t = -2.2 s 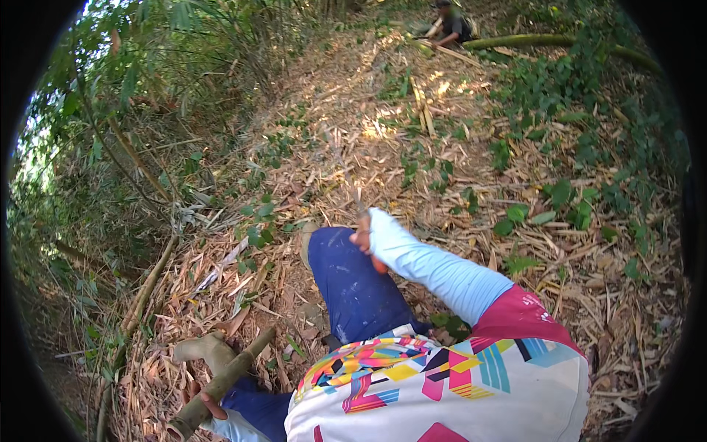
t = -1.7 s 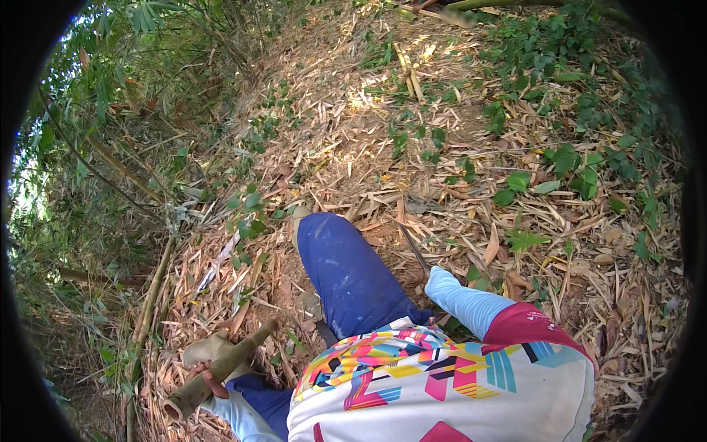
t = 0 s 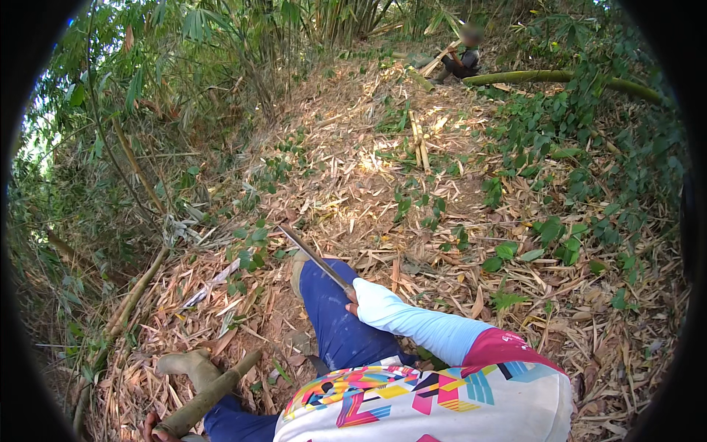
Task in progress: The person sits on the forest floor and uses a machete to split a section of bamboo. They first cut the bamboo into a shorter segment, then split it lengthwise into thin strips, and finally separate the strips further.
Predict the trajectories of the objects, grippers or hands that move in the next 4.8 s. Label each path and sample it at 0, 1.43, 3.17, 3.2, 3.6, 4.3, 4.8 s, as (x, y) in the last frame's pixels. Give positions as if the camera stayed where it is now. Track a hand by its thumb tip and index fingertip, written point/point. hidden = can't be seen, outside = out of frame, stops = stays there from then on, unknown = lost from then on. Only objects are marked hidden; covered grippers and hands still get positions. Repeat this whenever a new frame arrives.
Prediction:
green bamboo section: (208, 398) (203, 399) (228, 390) (228, 389) (234, 388) (234, 384) (239, 383)
machete: (318, 261) (313, 262) (229, 423) (233, 427) (236, 435) (246, 420) (247, 411)
left hand: (145, 406)/(134, 407) (212, 416)/(193, 420) (244, 427)/(253, 429) (245, 427)/(255, 429) (259, 425)/(268, 425) (263, 424)/(267, 425) (266, 421)/(269, 421)
right hand: (350, 306)/(360, 296) (348, 304)/(352, 278) (278, 400)/(263, 391) (279, 401)/(263, 392) (282, 405)/(266, 399) (291, 386)/(283, 381) (291, 381)/(282, 375)

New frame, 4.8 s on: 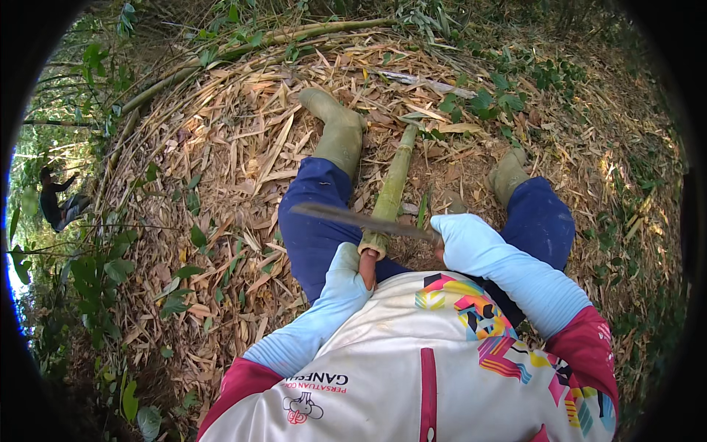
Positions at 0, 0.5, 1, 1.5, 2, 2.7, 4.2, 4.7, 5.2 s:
green bamboo section: (391, 191) (395, 191) (398, 190) (399, 194) (384, 183) (392, 185) (403, 189) stops
machete: (365, 222) (354, 248) (365, 231) (380, 208) (369, 209) (373, 199) (356, 237) (362, 225) (376, 189)
left hand: (370, 249)/(369, 250) (372, 255)/(368, 253) (377, 256)/(370, 254) (377, 252)/(371, 253) (357, 235)/(360, 234) (372, 237)/(371, 243) (383, 241)/(383, 239) (382, 245)/(384, 237) (387, 240)/(380, 244)
right hand: (442, 249)/(442, 234) (443, 254)/(440, 240) (446, 253)/(440, 236) (448, 244)/(443, 224) (433, 252)/(429, 222) (432, 245)/(432, 224) (438, 249)/(430, 226) (439, 253)/(432, 232) (439, 243)/(438, 215)

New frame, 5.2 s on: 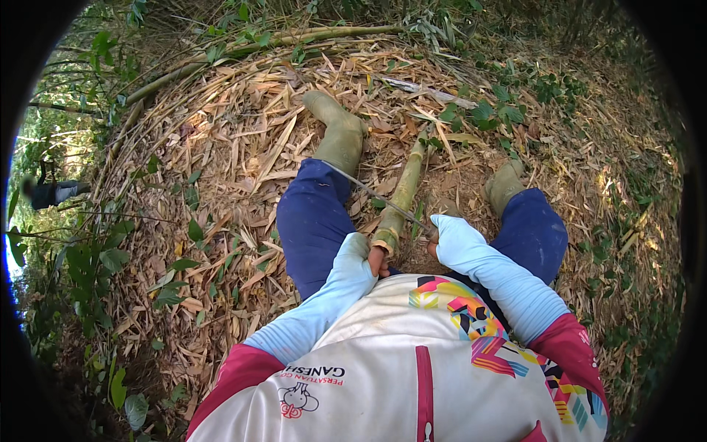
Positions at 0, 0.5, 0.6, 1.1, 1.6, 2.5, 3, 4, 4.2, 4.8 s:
machete: (373, 193) (365, 208) (364, 207) (346, 226) (358, 206) (352, 225) (354, 232) (360, 227) (364, 222) (356, 240)
left hand: (382, 243)/(375, 247) (365, 241)/(370, 248) (368, 241)/(374, 252) (373, 248)/(376, 255) (377, 245)/(376, 251) (380, 249)/(379, 254) (380, 247)/(380, 248) (385, 246)/(381, 244) (383, 250)/(379, 249) (386, 252)/(380, 247)
right hand: (433, 249)/(433, 222) (422, 256)/(421, 230) (420, 255)/(419, 230) (417, 253)/(413, 237) (417, 248)/(417, 230) (422, 256)/(417, 235) (429, 256)/(424, 238) stops

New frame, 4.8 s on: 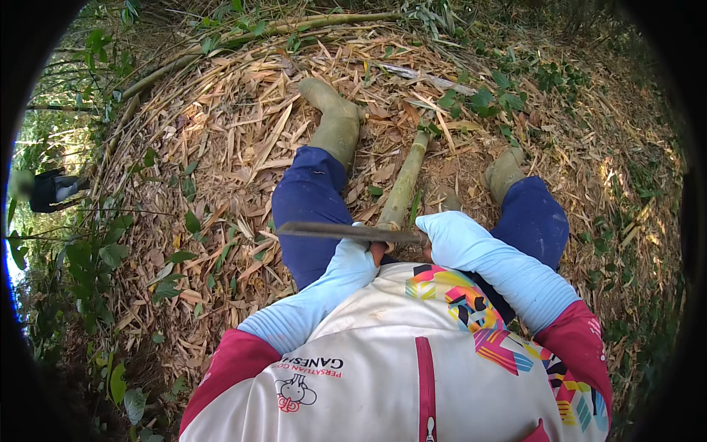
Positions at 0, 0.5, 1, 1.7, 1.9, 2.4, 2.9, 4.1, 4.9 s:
machete: (351, 232) (372, 203) (372, 189) (337, 226) (336, 209) (344, 216) (358, 204) (352, 226) (358, 223)
left hand: (382, 244)/(376, 239) (379, 239)/(375, 234) (366, 230)/(369, 237) (370, 230)/(372, 241) (376, 226)/(375, 237) (377, 235)/(377, 244) (381, 233)/(379, 240) (383, 234)/(383, 224) (385, 238)/(387, 225)
right hand: (431, 247)/(425, 230) (436, 238)/(435, 221) (432, 240)/(431, 213) (411, 252)/(404, 233) (409, 246)/(403, 225) (417, 240)/(413, 219) (424, 244)/(419, 222) (427, 250)/(427, 234) (432, 252)/(427, 228)

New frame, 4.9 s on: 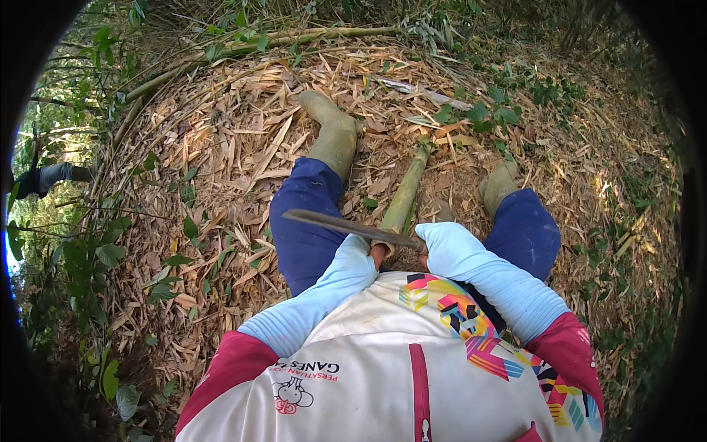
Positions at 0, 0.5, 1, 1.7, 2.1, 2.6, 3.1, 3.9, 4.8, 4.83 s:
green bamboo section: (401, 201) (398, 197) (387, 189) (394, 195) (396, 195) (396, 194) (400, 199) (402, 197) (333, 156) (332, 153)
machete: (353, 228) (393, 175) (380, 192) (351, 213) (349, 223) (358, 209) (367, 208) (360, 224) (436, 143) (431, 141)
left hand: (379, 242)/(381, 229) (376, 236)/(371, 239) (364, 230)/(370, 243) (372, 243)/(370, 247) (376, 240)/(374, 246) (378, 241)/(378, 246) (377, 242)/(374, 232) (377, 242)/(379, 230) (296, 141)/(286, 166) (301, 139)/(292, 164)
right hand: (426, 256)/(420, 233) (434, 235)/(439, 209) (419, 241)/(423, 219) (414, 246)/(415, 229) (417, 247)/(416, 228) (420, 252)/(419, 232) (426, 251)/(424, 228) (431, 255)/(425, 232) (432, 210)/(443, 203) (430, 212)/(440, 203)

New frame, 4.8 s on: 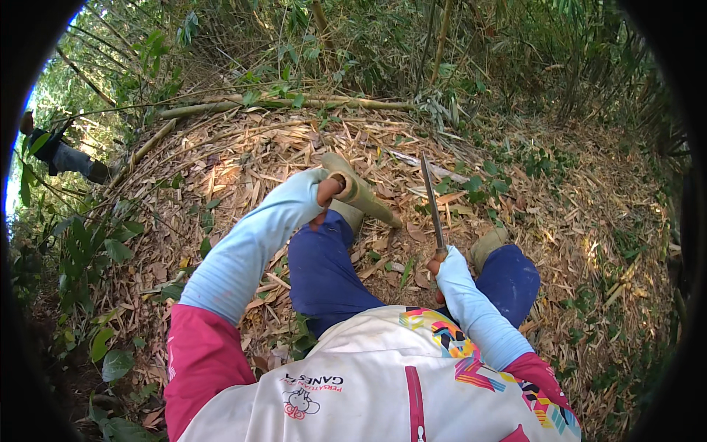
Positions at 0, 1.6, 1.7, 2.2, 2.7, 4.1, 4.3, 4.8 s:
green bamboo section: (361, 198) (404, 238) (412, 242) (414, 246) (417, 247) stops
machete: (432, 204) (435, 170) (445, 175) (446, 184) (450, 183) stops
left hand: (342, 183)/(329, 202) (335, 257)/(312, 230) (261, 315)/(219, 285) (354, 329)/(369, 324) (349, 327)/(363, 326) (334, 323)/(350, 326) (333, 322)/(348, 325) (323, 320)/(334, 328)
right hand: (427, 263)/(436, 256) (400, 255)/(414, 227) (409, 260)/(422, 232) (416, 263)/(425, 237) (416, 261)/(425, 236) (418, 262)/(429, 232) (419, 260)/(430, 232) (420, 255)/(429, 230)

